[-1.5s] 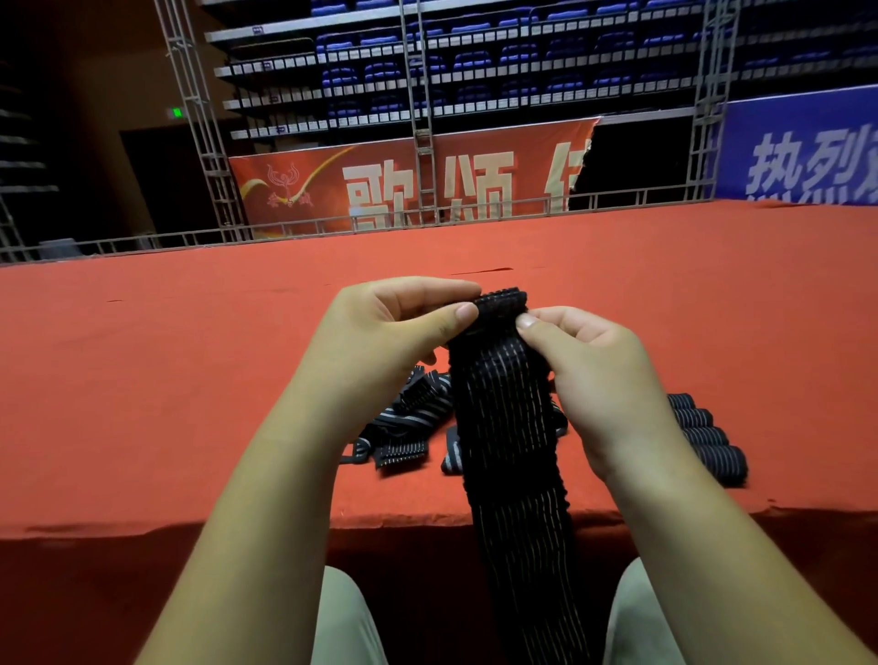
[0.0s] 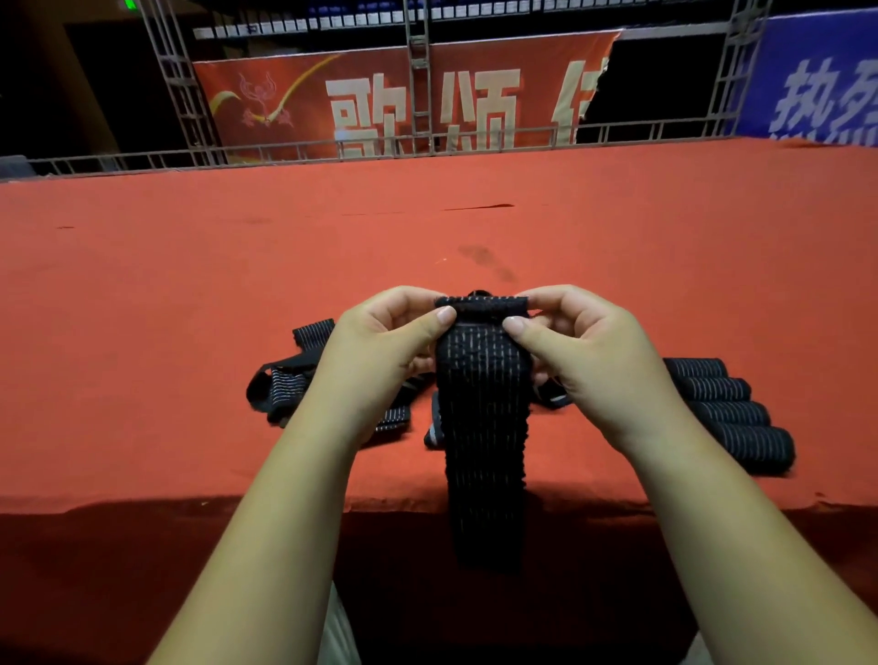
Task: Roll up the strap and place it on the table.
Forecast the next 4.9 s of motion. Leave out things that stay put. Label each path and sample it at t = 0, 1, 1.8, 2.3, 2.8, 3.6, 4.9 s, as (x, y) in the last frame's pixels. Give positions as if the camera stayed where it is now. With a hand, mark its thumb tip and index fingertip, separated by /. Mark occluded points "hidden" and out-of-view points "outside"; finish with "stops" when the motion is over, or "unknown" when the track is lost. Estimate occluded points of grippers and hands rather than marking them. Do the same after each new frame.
black pinstriped elastic strap: (483, 411) (497, 419) (495, 429) (494, 427) (495, 427) (500, 424) (505, 420)
left hand: (446, 317)/(450, 314) (477, 341)/(486, 331) (478, 353)/(483, 333) (474, 356)/(485, 339) (484, 350)/(488, 343) (484, 352)/(492, 340) (491, 345)/(491, 338)
right hand: (514, 323)/(512, 308) (520, 339)/(513, 330) (517, 351)/(512, 341) (521, 350)/(507, 331) (524, 353)/(512, 336) (532, 338)/(519, 336) (529, 345)/(522, 335)

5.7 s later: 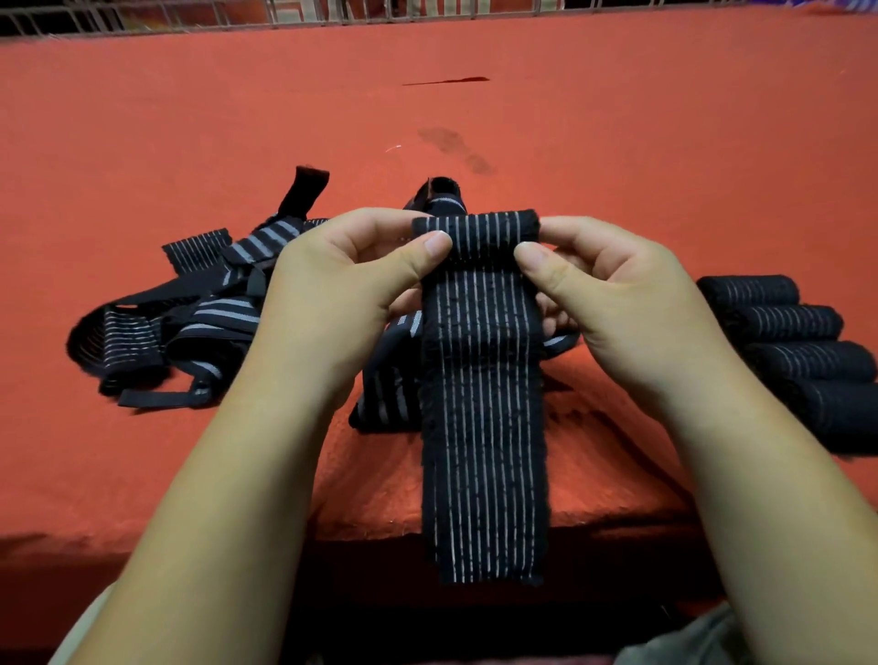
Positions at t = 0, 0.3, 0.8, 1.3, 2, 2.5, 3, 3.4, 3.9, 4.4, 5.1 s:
black pinstriped elastic strap: (481, 377) (472, 365) (437, 331) (432, 295) (420, 293) (429, 390) (434, 408) (437, 402) (442, 406) (448, 409) (442, 394)
left hand: (435, 248)/(437, 238) (413, 226)/(413, 220) (360, 196)/(355, 193) (329, 131)/(325, 122) (334, 147)/(327, 102) (380, 288)/(379, 262) (395, 305)/(391, 262) (393, 302)/(395, 265) (404, 313)/(401, 276) (404, 322)/(401, 274) (399, 306)/(400, 273)
right hand: (529, 259)/(515, 240) (517, 281)/(485, 276) (482, 337)/(513, 360) (495, 363)/(538, 397) (483, 311)/(465, 301) (466, 324)/(464, 343) (475, 278)/(456, 289) (473, 299)/(464, 268) (483, 310)/(464, 279) (491, 290)/(465, 290) (486, 290)/(477, 263)

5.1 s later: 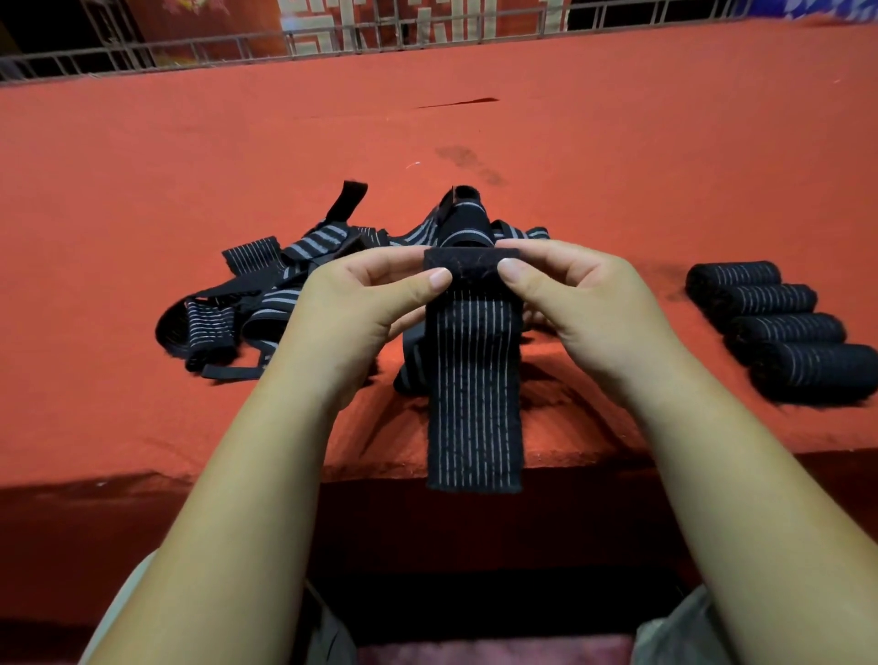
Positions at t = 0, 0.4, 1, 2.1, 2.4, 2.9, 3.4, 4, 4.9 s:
black pinstriped elastic strap: (473, 354) (476, 345) (478, 334) (479, 312) (479, 310) (480, 297) (484, 300) (488, 290) (487, 289)
left hand: (439, 281)/(438, 257) (442, 276)/(445, 254) (442, 276)/(436, 251) (435, 260)/(426, 251) (433, 259)/(436, 253) (431, 276)/(435, 247) (444, 277)/(445, 256) (442, 275)/(443, 252) (448, 286)/(438, 258)
right hand: (507, 268)/(499, 249) (514, 269)/(500, 244) (508, 283)/(501, 239) (518, 271)/(505, 246) (520, 282)/(510, 246) (520, 262)/(506, 247) (516, 284)/(512, 245) (521, 263)/(510, 248) (531, 261)/(507, 268)

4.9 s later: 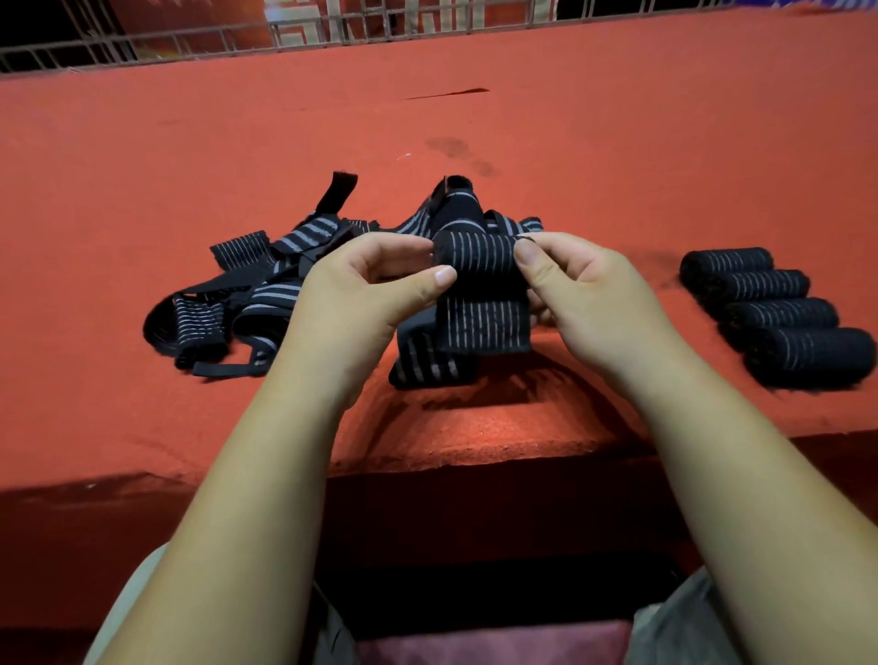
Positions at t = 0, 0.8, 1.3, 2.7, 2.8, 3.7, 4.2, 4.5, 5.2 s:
black pinstriped elastic strap: (481, 278) (485, 272) (482, 265) (570, 266) (589, 261) (738, 249) (733, 253) (743, 249) (750, 249)
left hand: (442, 276)/(431, 247) (451, 272)/(441, 239) (448, 283)/(444, 241) (545, 269)/(541, 251) (567, 265)/(561, 248) (735, 244)/(724, 244) (725, 245)/(720, 256) (719, 231)/(707, 257) (435, 265)/(453, 261)
right hand: (525, 249)/(501, 257) (519, 264)/(508, 236) (517, 276)/(504, 244) (624, 265)/(621, 223) (643, 259)/(643, 223) (800, 243)/(798, 219) (797, 249)/(783, 234) (835, 229)/(821, 212) (571, 205)/(554, 211)

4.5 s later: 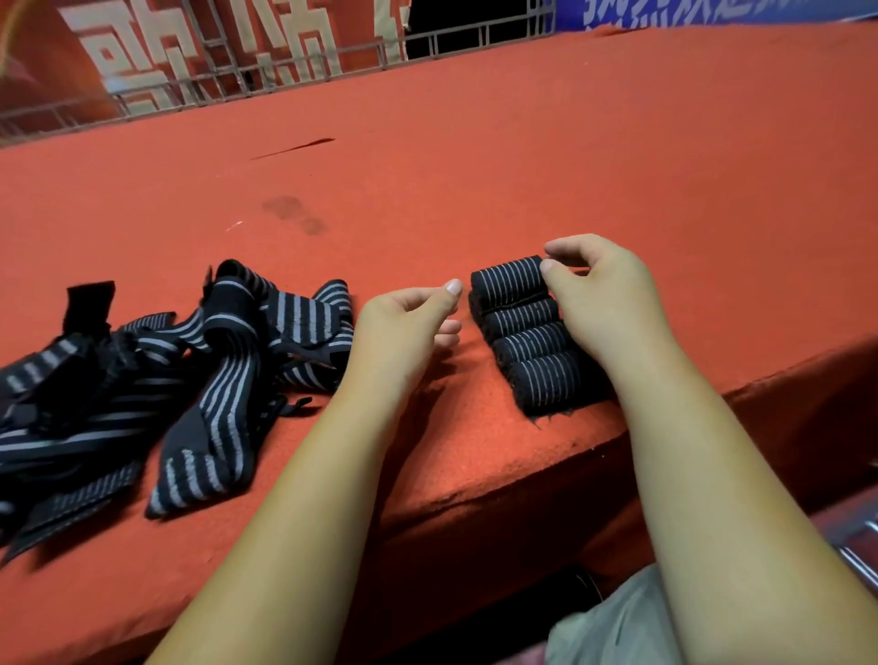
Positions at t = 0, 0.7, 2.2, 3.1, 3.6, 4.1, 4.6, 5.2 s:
black pinstriped elastic strap: (77, 502) hidden (95, 407) (133, 365) (120, 307) (175, 343) (153, 326) (181, 429)
left hand: (455, 281)/(459, 304) (151, 387)/(171, 378) (6, 486)/(4, 426) outside/(1, 378) outside/(19, 364) (87, 409)/(68, 381) (33, 378)/(62, 371) (62, 422)/(64, 430)
right hand: (552, 260)/(543, 244) (287, 294)/(272, 302) (61, 412)/(35, 411) (122, 341)/(77, 334) (104, 276)/(100, 272) (192, 292)/(189, 294) (213, 283)/(212, 283) (213, 257)/(202, 253)

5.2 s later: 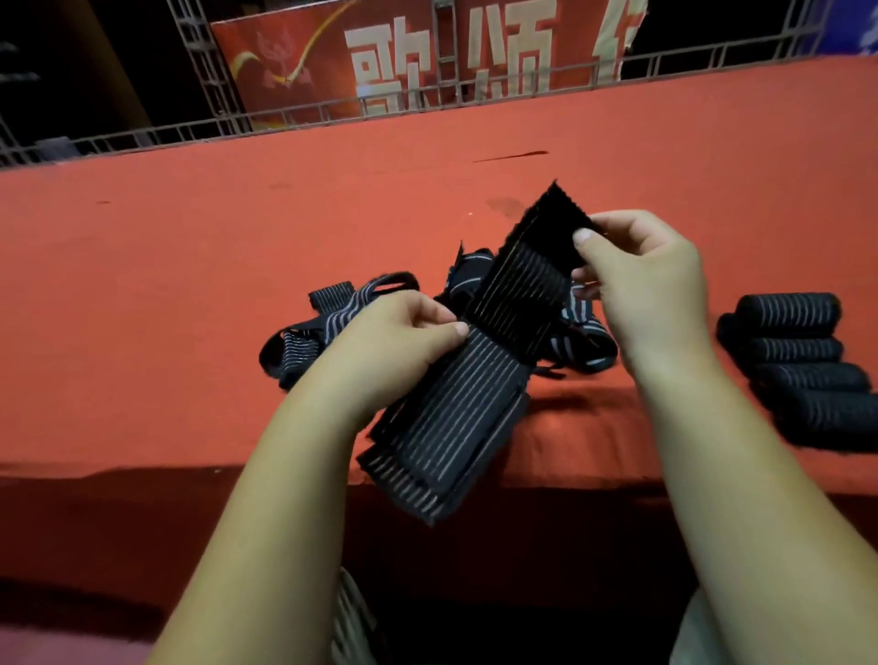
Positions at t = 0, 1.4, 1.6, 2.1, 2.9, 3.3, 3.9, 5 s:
black pinstriped elastic strap: (483, 357) (472, 392) (468, 394) (496, 385) (679, 340) (510, 355) (550, 368) (521, 369)
left hand: (462, 323)/(457, 330) (344, 253)/(351, 259) (349, 245)/(358, 252) (339, 159)/(350, 172) (307, 101)/(322, 123) (446, 101)/(449, 104) (476, 66)/(513, 59) (465, 104)/(466, 113)
right hand: (584, 236)/(578, 231) (564, 258)/(556, 274) (563, 252)/(551, 266) (632, 123)/(606, 138) (708, 82)/(676, 102) (596, 108)/(570, 147) (647, 82)/(602, 133) (620, 125)/(581, 139)

